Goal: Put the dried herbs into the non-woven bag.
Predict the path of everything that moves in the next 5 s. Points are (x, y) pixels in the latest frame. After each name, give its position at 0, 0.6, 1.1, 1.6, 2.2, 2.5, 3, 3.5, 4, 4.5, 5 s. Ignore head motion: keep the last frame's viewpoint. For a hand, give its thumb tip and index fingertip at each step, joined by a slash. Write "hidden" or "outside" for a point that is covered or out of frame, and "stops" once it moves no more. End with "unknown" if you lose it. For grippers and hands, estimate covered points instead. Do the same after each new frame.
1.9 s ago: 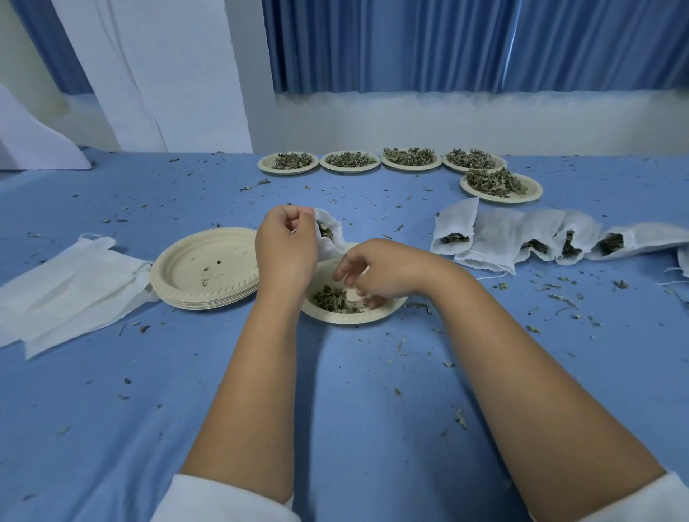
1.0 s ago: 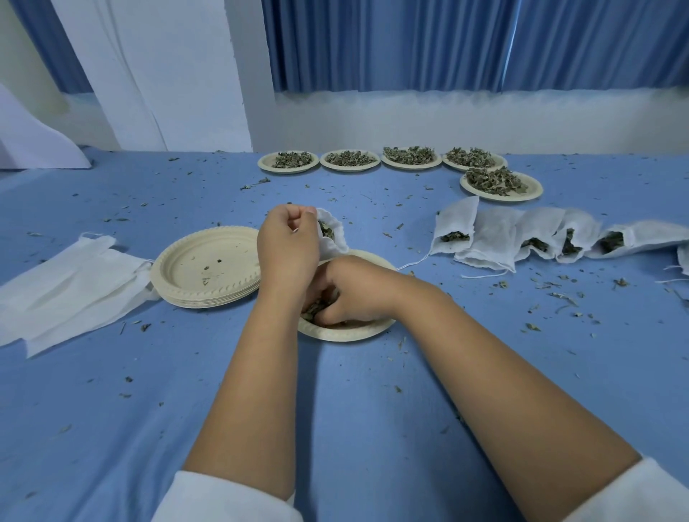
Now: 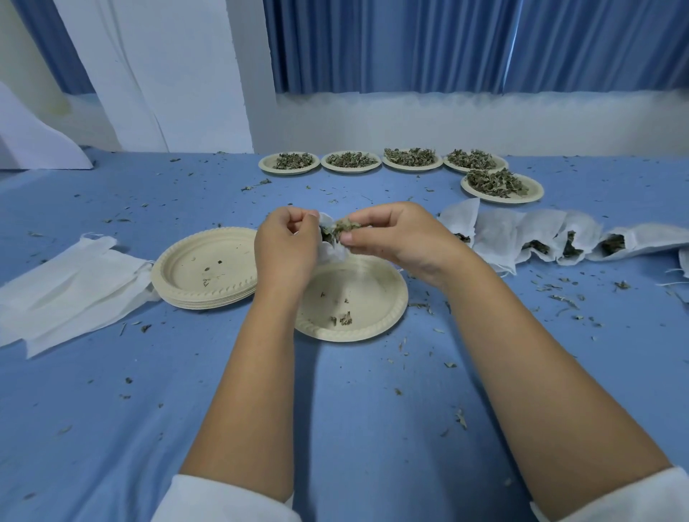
clump of dried herbs: (341, 228) (344, 245) (339, 240) (333, 236) hidden hidden hidden hidden hidden hidden hidden
left hand: (308, 210)/(317, 217) (330, 222)/(338, 229) (332, 219)/(336, 227) (321, 217)/(330, 230) (314, 211)/(323, 222) (309, 209)/(319, 219) (316, 212)/(322, 226) (306, 209)/(315, 218) stops
right hand: (341, 244)/(336, 228) (342, 261)/(335, 257) (343, 244)/(334, 242) (344, 233)/(332, 230) (356, 216)/(347, 218) (347, 249)/(346, 249) (352, 240)/(336, 230) (352, 217)/(336, 212) (350, 290)/(327, 304) (333, 323)/(315, 315) (334, 282)/(326, 277)

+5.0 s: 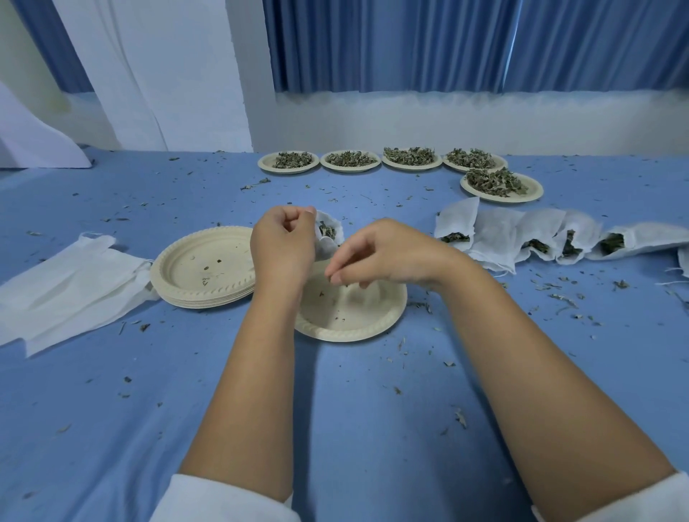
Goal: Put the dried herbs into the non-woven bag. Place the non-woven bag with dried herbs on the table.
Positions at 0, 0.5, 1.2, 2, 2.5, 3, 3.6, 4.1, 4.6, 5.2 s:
white non-woven drawstring bag: (327, 234) (331, 242) (352, 231) (353, 234) (360, 254) (354, 238) (355, 237) (355, 237) (351, 239) (346, 234)
left hand: (305, 205)/(312, 216) (317, 211)/(328, 221) (336, 210)/(347, 219) (337, 214)/(344, 227) (361, 226)/(373, 244) (343, 215)/(358, 229) (340, 214)/(356, 225) (338, 217)/(345, 228) (332, 216)/(340, 227) (326, 210)/(336, 221)
right hand: (333, 281)/(325, 276) (339, 234)/(331, 228) (340, 239)/(336, 236) (350, 245)/(347, 238) (344, 272)/(339, 257) (348, 235)/(341, 247) (349, 240)/(345, 240) (354, 225)/(359, 237) (355, 216)/(369, 216) (361, 202)/(352, 225)

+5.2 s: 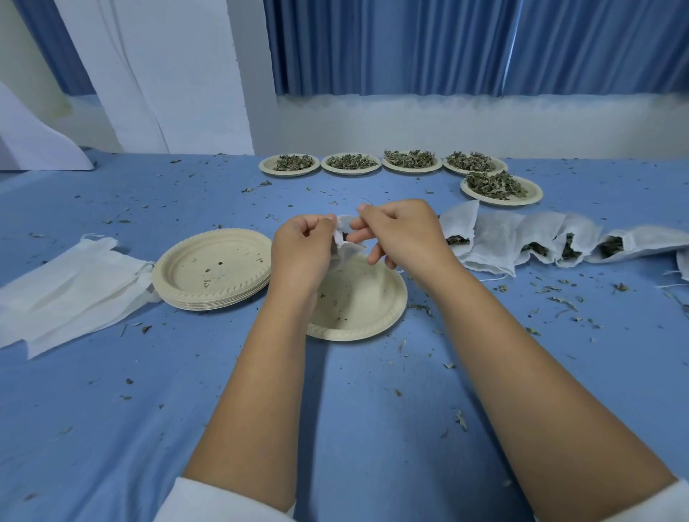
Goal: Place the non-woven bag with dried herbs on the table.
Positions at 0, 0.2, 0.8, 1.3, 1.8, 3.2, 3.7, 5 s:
white non-woven drawstring bag: (347, 237) (344, 233) (372, 210) (474, 195) (490, 200) stops
beige paper plate: (349, 297) (349, 297) (349, 297) (349, 297) (349, 297) (340, 263) (219, 256) (217, 265)
left hand: (328, 213)/(338, 223) (322, 210)/(331, 220) (359, 226)/(370, 220) (341, 234)/(348, 228) (342, 235)/(347, 230) (301, 207)/(312, 204) (275, 211)/(283, 209) (340, 190)/(340, 201)
right hand: (362, 205)/(354, 228) (362, 217)/(360, 214) (399, 214)/(389, 203) (476, 223)/(471, 210) (488, 222)/(488, 222) (386, 248)/(377, 256) (280, 251)/(275, 252) (353, 184)/(356, 171)

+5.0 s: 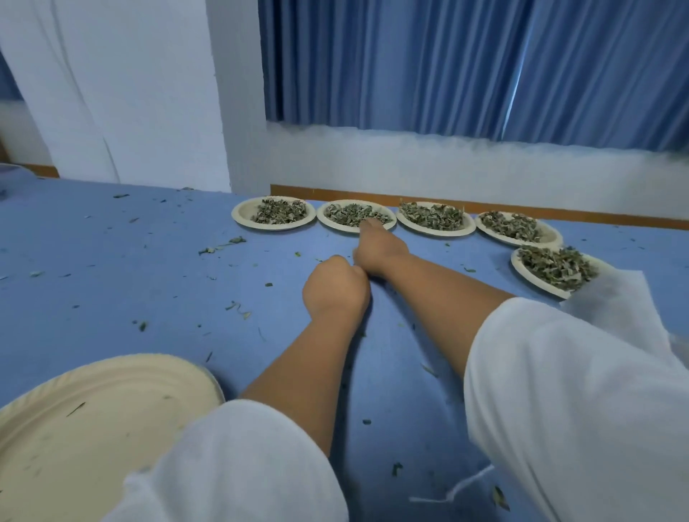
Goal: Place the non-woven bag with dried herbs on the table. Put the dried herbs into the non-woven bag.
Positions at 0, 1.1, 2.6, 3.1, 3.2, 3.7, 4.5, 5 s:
beige paper plate with dried herbs: (356, 216) (364, 395) outside stops
white non-woven drawstring bag: hidden hidden outside outside outside (164, 350) (279, 375) (295, 422)
left hand: (345, 263)/(343, 276) (322, 389)/(328, 406) unknown
right hand: (361, 248)/(365, 229) (382, 438)/(389, 434) outside outside (3, 341)/outside (259, 311)/(243, 327) (272, 441)/(250, 397) (281, 449)/(260, 449)

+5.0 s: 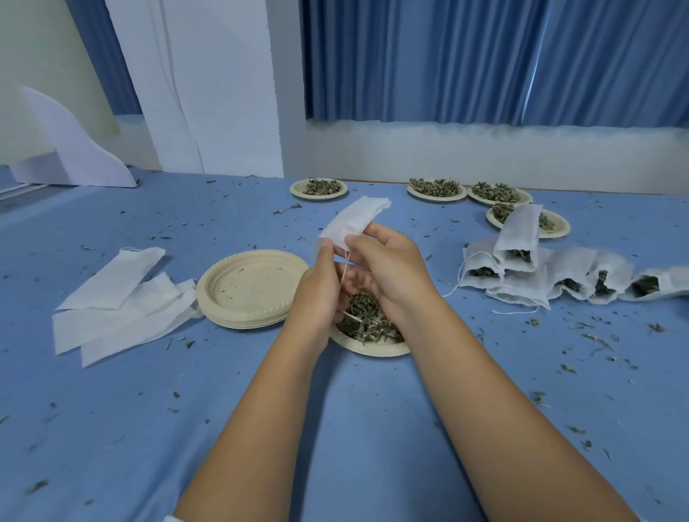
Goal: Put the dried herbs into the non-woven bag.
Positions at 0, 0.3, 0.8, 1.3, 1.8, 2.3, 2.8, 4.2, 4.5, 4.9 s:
white non-woven drawstring bag: (353, 222) (376, 218) (334, 243) (360, 228) (327, 259) (310, 249) (328, 267) (309, 267) (301, 265) (301, 267)
left hand: (327, 238)/(353, 281) (319, 239)/(333, 270) (278, 229)/(293, 270) (305, 233)/(326, 253) (320, 255)/(318, 264) (335, 267)/(321, 264) (314, 255)/(318, 262) (346, 269)/(355, 273) (351, 267)/(358, 274) (354, 269)/(366, 280)
right hand: (347, 241)/(342, 235) (380, 220)/(375, 218) (337, 242)/(329, 244) (361, 223)/(356, 221) (323, 274)/(316, 282) (334, 262)/(331, 261) (352, 274)/(346, 282) (367, 265)/(372, 257) (368, 282)/(366, 276) (369, 267)/(370, 262)

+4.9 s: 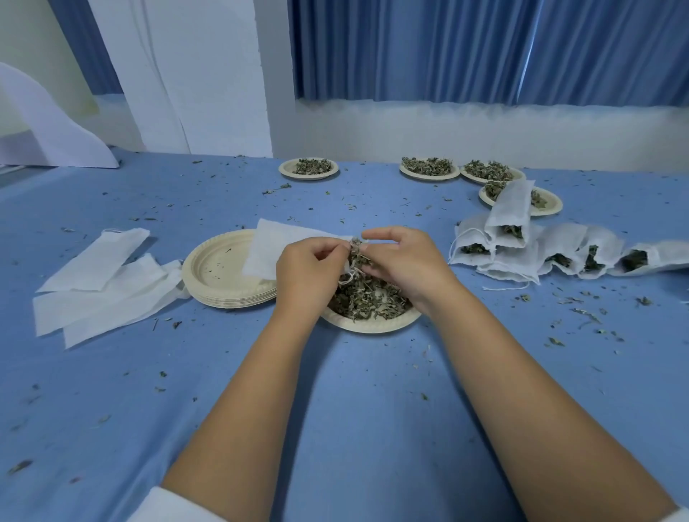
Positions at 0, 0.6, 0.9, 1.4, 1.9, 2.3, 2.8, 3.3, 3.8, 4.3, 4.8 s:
white non-woven drawstring bag: (287, 243) (284, 242) (291, 240) (358, 247) (350, 244) (361, 256) (359, 254) (337, 245) (333, 246) (336, 248) (271, 261)
clump of dried herbs: hidden hidden hidden hidden hidden hidden hidden hidden (358, 282) (369, 256) (360, 242)
left hand: (342, 246)/(355, 257) (341, 240)/(347, 242) (337, 240)/(346, 238) (351, 243)/(356, 246) (342, 236)/(346, 238) (356, 239)/(361, 244) (348, 238)/(355, 241) (322, 230)/(328, 233) (316, 233)/(325, 237) (323, 233)/(328, 237) (335, 239)/(343, 244)
right hand: (358, 244)/(359, 239) (352, 249)/(353, 242) (346, 243)/(349, 248) (355, 250)/(360, 255) (342, 256)/(347, 246) (356, 257)/(364, 263) (346, 258)/(352, 258) (366, 239)/(360, 251) (349, 292)/(347, 278) (361, 255)/(376, 230) (361, 230)/(367, 223)

